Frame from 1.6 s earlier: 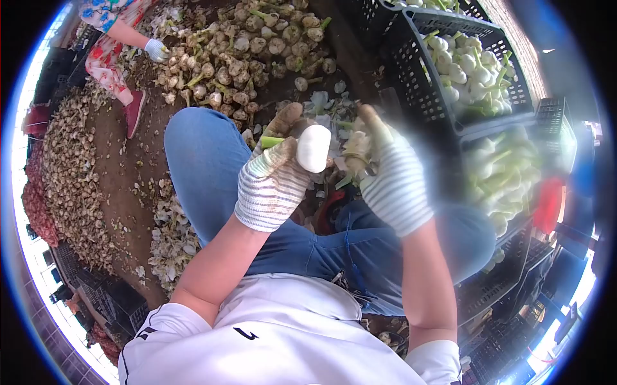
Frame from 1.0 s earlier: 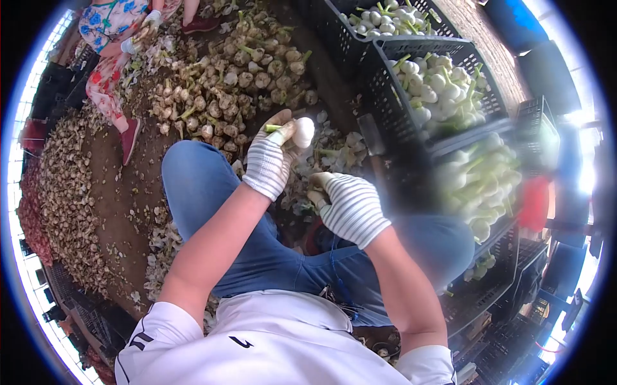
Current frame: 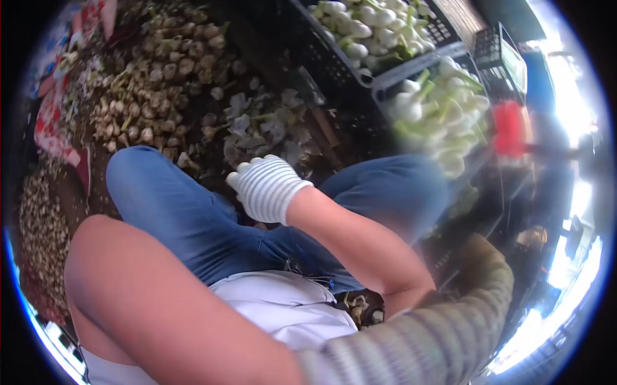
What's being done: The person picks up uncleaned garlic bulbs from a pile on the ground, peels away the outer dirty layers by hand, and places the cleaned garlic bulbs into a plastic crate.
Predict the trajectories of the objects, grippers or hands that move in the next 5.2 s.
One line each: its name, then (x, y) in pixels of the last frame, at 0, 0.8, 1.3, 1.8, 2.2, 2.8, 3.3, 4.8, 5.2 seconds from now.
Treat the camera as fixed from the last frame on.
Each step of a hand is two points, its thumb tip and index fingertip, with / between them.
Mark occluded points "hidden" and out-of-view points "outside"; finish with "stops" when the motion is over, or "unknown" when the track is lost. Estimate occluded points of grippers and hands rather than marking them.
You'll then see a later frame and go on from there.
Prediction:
garlic bulb with short stem: hidden hidden hidden (135, 183) (137, 190) (144, 165) (55, 213) (203, 183) (197, 181)
left hand: (311, 314)/(339, 292) (288, 324)/(303, 302) (136, 249)/(143, 200) (169, 217)/(171, 214) (149, 183)/(145, 182) (154, 160)/(143, 160) (78, 215)/(68, 180) (230, 185)/(200, 165) (198, 193)/(205, 152)
right hand: (254, 199)/(246, 188) (249, 195)/(249, 184) (246, 190)/(242, 178) (277, 167)/(270, 154) (284, 167)/(280, 155) (239, 184)/(234, 160) (175, 186)/(175, 162) (235, 152)/(228, 154) (243, 164)/(241, 154)

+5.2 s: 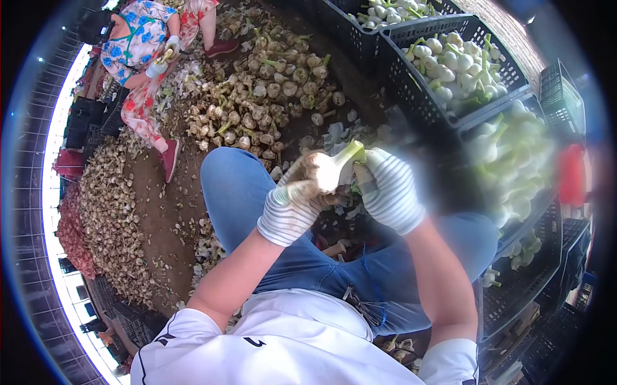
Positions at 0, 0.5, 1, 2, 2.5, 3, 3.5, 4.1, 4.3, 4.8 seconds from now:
garlic bulb with short stem: (324, 171) (324, 176) (329, 181) (268, 167) (270, 155) (333, 161) (330, 166) (331, 190) (325, 186) (329, 189)
left hand: (315, 186)/(324, 156) (288, 159)/(343, 168) (328, 193)/(329, 154) (253, 142)/(286, 118) (256, 135)/(287, 119) (307, 155)/(337, 142) (338, 185)/(312, 138) (353, 218)/(328, 167) (350, 214)/(322, 163) (351, 212)/(327, 167)
right hand: (355, 173)/(353, 165) (355, 173)/(349, 162) (369, 164)/(364, 152) (407, 136)/(403, 127) (363, 171)/(366, 130) (344, 188)/(342, 141) (351, 173)/(338, 158) (347, 172)/(336, 172) stops

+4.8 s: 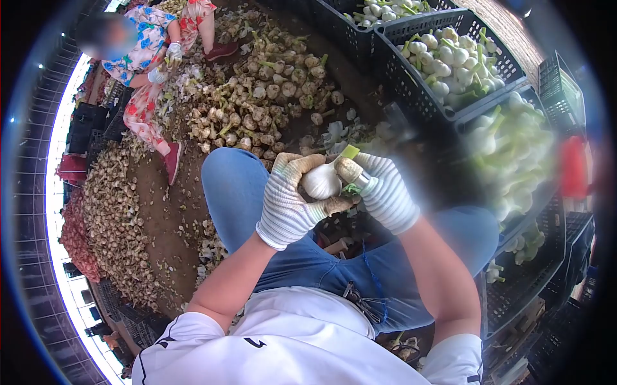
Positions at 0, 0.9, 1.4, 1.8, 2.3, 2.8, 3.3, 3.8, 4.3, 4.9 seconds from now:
garlic bulb with short stem: (322, 181) (308, 178) (318, 162) (318, 176) (318, 183) (306, 175) (294, 189) (306, 185) (312, 168) (294, 172)
left hand: (348, 206)/(322, 161) (283, 148)/(330, 157) (310, 166)/(319, 144) (317, 195)/(324, 156) (313, 188)/(321, 160) (295, 154)/(303, 140) (277, 165)/(298, 127) (297, 179)/(278, 130) (288, 143)/(306, 132) (276, 148)/(287, 133)
right hand: (340, 163)/(331, 167) (338, 178)/(339, 165) (340, 172)/(337, 161) (355, 169)/(348, 157) (372, 164)/(364, 147) (363, 171)/(354, 155) (407, 133)/(401, 122) (328, 195)/(324, 177) (343, 169)/(335, 166) (353, 181)/(350, 174)

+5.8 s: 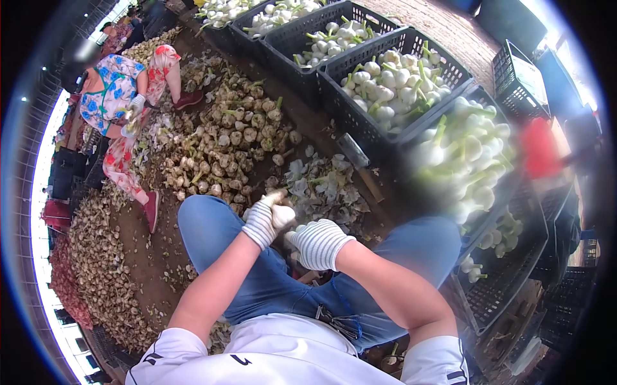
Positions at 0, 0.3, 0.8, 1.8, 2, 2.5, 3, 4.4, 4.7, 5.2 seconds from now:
garlic bulb with short stem: (281, 217) (298, 233) (298, 216) hidden hidden hidden hidden hidden hidden hidden
left hand: (279, 191)/(284, 193) (300, 212)/(302, 215) (307, 190)/(307, 198) (308, 204)/(303, 183) (314, 204)/(309, 182) (307, 199)/(305, 187) (304, 203)/(309, 194) (295, 217)/(297, 193) (301, 238)/(306, 214) (297, 241)/(303, 225)
right hand: (297, 255)/(299, 244) (298, 262)/(298, 251) (298, 260)/(297, 246) (328, 167)/(286, 171) (328, 172)/(287, 174) (323, 171)/(289, 167) (310, 199)/(309, 148) (318, 183)/(292, 161) (310, 220)/(309, 144) (307, 259)/(315, 138)

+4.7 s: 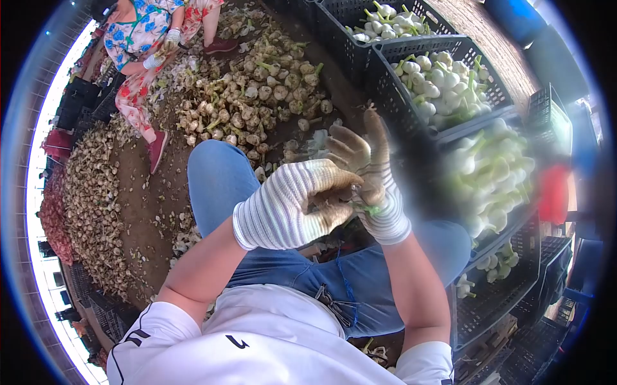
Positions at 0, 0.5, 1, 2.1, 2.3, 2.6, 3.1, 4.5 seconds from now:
left hand: (345, 210)/(356, 186) (340, 212)/(352, 196) (334, 217)/(333, 208) (296, 166)/(305, 173) (311, 180)/(319, 177) (314, 196)/(318, 196) (313, 245)/(317, 243) (319, 317)/(335, 317)
right hand: (371, 193)/(368, 114) (355, 236)/(383, 109) (324, 234)/(353, 134) (323, 253)/(337, 152) (330, 252)/(359, 130) (338, 242)/(367, 118) (346, 177)/(351, 138) (409, 152)/(394, 143)

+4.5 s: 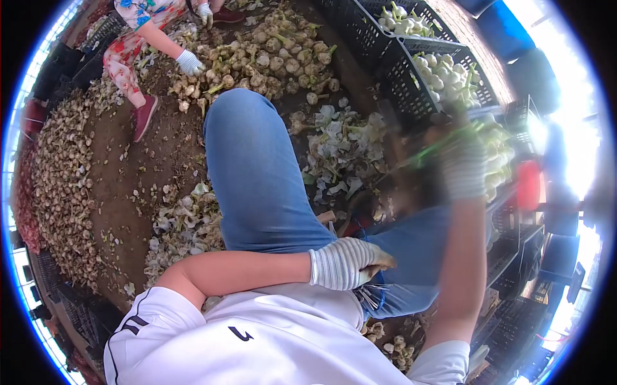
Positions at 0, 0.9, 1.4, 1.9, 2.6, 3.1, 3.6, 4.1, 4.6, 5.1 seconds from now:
brownish garlic bulb with green stem: (297, 122) (297, 122) (297, 122) (298, 116) (300, 117) (362, 63) (382, 63) (384, 129) stops
heap of loose garlic skins: (342, 152) (342, 152) (342, 152) (334, 148) (292, 184) (338, 145) (338, 145) hidden hidden hidden
left hand: (373, 268)/(391, 264) (377, 58)/(378, 51) (322, 82)/(319, 74) (299, 134)/(302, 117) (307, 126)/(300, 113) (374, 52)/(370, 58) (398, 64)/(390, 55) (391, 150)/(395, 103) unknown
right hand: (462, 111)/(444, 107) (386, 98)/(392, 91) (348, 122)/(359, 108) (343, 135)/(357, 121) (289, 205)/(289, 192) (356, 122)/(348, 117) (379, 103)/(368, 97) (404, 122)/(390, 125) (402, 123)/(391, 124) (404, 134)/(399, 129)

